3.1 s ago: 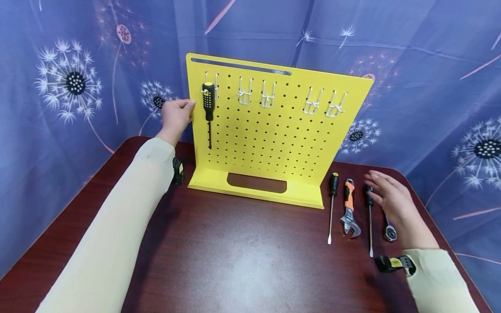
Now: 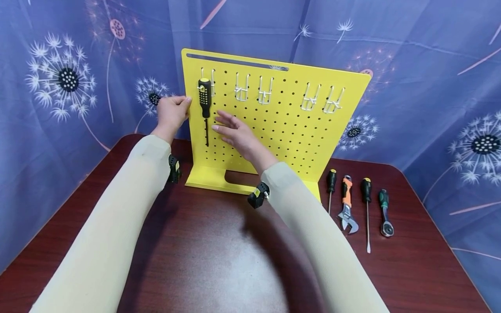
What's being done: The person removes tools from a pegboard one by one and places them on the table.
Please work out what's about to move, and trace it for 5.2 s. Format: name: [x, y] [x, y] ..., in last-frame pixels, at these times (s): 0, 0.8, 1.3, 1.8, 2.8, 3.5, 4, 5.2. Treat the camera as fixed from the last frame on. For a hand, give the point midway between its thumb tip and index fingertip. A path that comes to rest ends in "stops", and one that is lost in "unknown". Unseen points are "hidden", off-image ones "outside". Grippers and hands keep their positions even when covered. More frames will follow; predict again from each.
black screwdriver with yellow-dotted handle: [206, 109] [206, 109] [205, 109] [205, 110] [203, 113] [202, 115] [202, 117] [207, 125]
right hand: [217, 118] [211, 116] [208, 113] [208, 113] [204, 115] [202, 118] [202, 120] [207, 129]

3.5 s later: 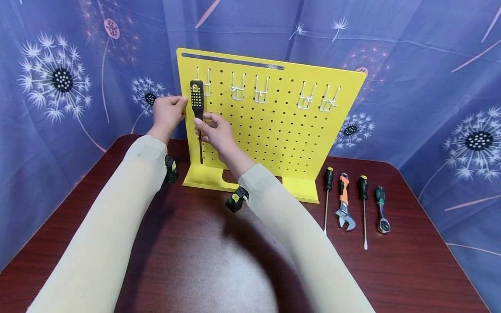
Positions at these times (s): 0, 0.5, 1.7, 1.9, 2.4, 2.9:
black screwdriver with yellow-dotted handle: [199, 115] [199, 116] [204, 124] [214, 132] [271, 149] [308, 161]
right hand: [199, 117] [198, 120] [203, 128] [213, 136] [271, 151] [307, 163]

